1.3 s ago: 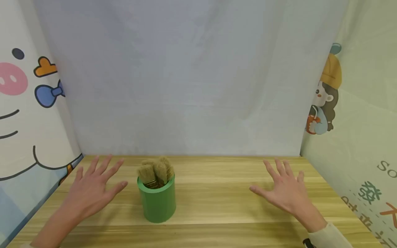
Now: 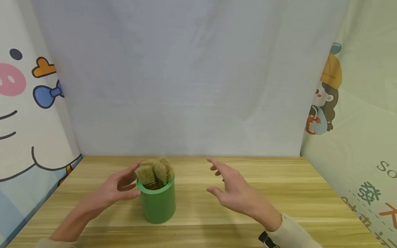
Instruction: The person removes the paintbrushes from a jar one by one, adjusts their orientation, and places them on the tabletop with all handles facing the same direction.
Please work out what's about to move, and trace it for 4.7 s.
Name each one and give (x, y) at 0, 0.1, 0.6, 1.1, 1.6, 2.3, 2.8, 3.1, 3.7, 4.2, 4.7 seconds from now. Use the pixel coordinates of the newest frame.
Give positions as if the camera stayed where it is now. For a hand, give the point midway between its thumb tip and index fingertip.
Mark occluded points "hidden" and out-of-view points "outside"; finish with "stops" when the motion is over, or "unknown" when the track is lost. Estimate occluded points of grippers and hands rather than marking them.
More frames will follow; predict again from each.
yellow-handled paintbrush: (161, 176) (161, 176) (161, 176) (161, 176) (161, 176) (157, 179) (156, 180) (159, 177) (168, 146) (192, 155) (194, 179)
right hand: (204, 170) (200, 171) (178, 176) (163, 175) (157, 168) (159, 169) (159, 169) (159, 163) (170, 124) (193, 130) (193, 153)

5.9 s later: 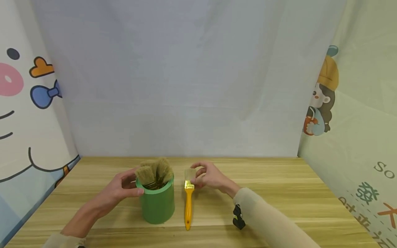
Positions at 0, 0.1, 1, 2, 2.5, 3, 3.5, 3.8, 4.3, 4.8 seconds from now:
right hand: (189, 173) (188, 173) (187, 178) (187, 179) (187, 179) (188, 174) (184, 167) (177, 170) (162, 172) (152, 173)

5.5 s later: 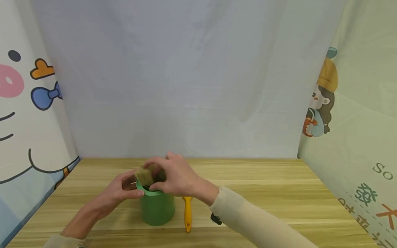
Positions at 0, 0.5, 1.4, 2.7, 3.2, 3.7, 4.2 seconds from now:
yellow-handled paintbrush: (148, 183) (148, 182) (152, 179) (161, 154) (177, 159) (193, 178) (203, 193)
right hand: (147, 175) (146, 175) (151, 163) (163, 130) (180, 133) (194, 151) (201, 166)

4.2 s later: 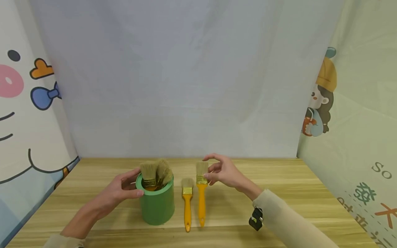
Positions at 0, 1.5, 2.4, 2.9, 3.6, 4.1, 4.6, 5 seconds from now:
yellow-handled paintbrush: (202, 192) (203, 199) (204, 201) (203, 202) stops
right hand: (201, 165) (201, 178) (202, 179) (202, 180) (204, 176) (196, 175) (174, 177) (156, 178)

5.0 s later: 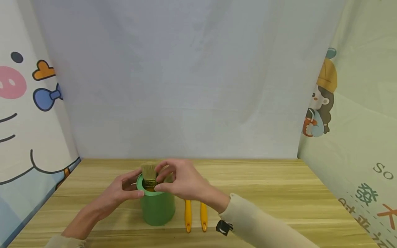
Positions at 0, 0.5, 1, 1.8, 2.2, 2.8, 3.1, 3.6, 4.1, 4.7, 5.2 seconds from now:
yellow-handled paintbrush: (150, 182) (150, 182) (148, 181) (148, 181) (148, 182) (155, 180) (157, 175) (160, 170) (162, 163) (173, 157) (191, 172)
right hand: (156, 178) (154, 174) (150, 172) (149, 172) (148, 173) (151, 161) (155, 155) (159, 149) (164, 142) (176, 132) (191, 146)

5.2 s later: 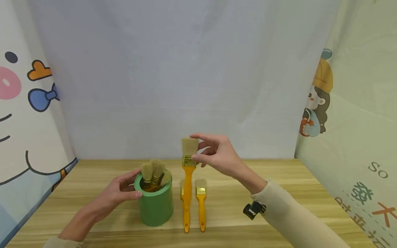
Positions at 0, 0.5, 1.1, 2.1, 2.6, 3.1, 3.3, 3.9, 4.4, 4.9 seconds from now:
yellow-handled paintbrush: (189, 172) (211, 194) (218, 199) (218, 202) (219, 202) (219, 206) stops
right hand: (189, 146) (208, 165) (216, 175) (213, 179) (214, 180) (216, 177) (214, 176) (183, 176) (163, 171) (164, 175)

